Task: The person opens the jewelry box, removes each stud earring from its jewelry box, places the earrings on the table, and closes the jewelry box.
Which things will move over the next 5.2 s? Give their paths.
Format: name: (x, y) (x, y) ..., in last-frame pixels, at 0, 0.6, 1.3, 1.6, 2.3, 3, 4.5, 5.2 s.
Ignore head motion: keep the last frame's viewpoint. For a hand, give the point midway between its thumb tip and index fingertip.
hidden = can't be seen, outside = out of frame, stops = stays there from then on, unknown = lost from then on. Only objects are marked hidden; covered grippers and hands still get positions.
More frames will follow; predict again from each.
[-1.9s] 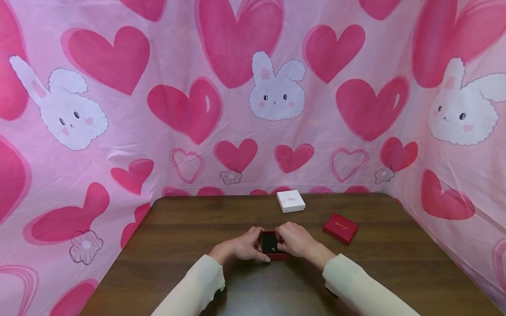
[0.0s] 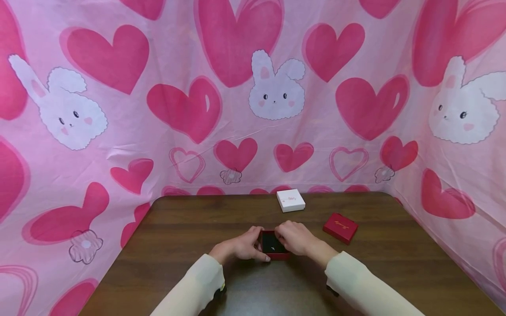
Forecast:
right hand: (279, 244) (278, 245) (278, 247) (279, 247) (279, 250) (282, 249) (283, 254) (281, 259)

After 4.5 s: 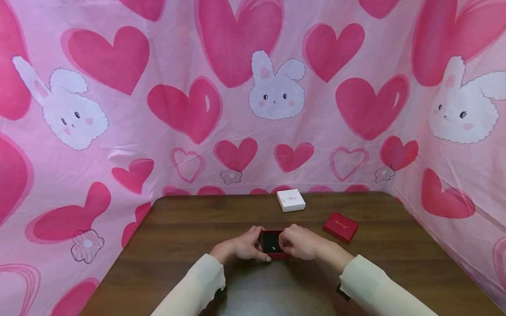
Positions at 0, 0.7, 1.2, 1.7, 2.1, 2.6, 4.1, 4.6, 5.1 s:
right hand: (283, 253) (281, 258) (281, 262) (278, 270) (277, 278) (278, 282) (279, 270) (279, 264) (279, 252)

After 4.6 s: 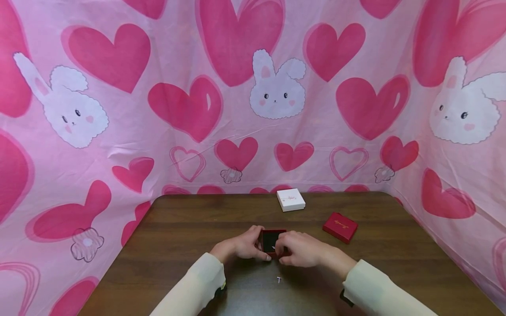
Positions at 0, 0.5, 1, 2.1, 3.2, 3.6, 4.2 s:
right hand: (280, 263) (279, 251) (278, 248) (272, 251) stops

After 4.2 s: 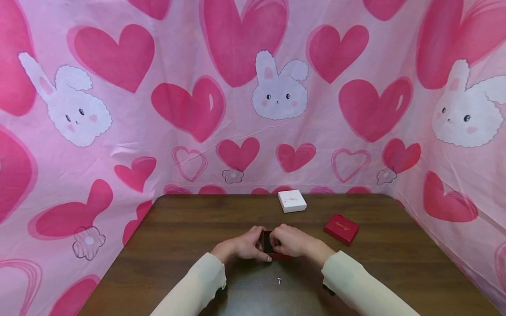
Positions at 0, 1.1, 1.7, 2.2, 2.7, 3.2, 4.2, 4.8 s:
right hand: (274, 252) (274, 252) (276, 251) (278, 253) (281, 253) (284, 252) (288, 252) (290, 255)

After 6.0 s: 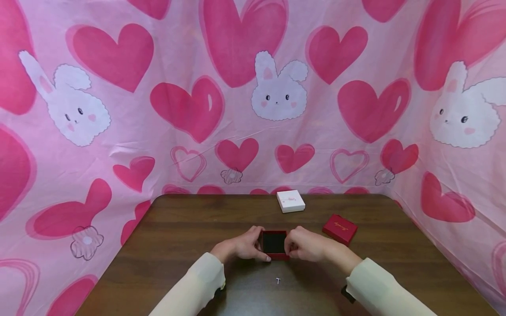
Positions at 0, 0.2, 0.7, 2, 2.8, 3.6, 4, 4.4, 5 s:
right hand: (288, 259) (288, 261) (286, 270) (287, 283) (287, 282) (288, 266) (292, 260) (300, 252) (312, 232)

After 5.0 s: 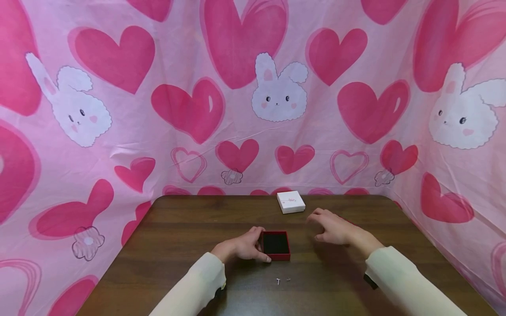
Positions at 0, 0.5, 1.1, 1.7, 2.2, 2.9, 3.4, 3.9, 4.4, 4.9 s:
red jewelry box lid: (338, 230) (336, 230) (339, 229) (339, 228) (329, 226) (313, 229) (306, 232) (302, 235) (299, 237) (295, 239)
right hand: (312, 233) (326, 235) (336, 232) (339, 229) (328, 228) (311, 231) (303, 236) (298, 239) (296, 241) (292, 243)

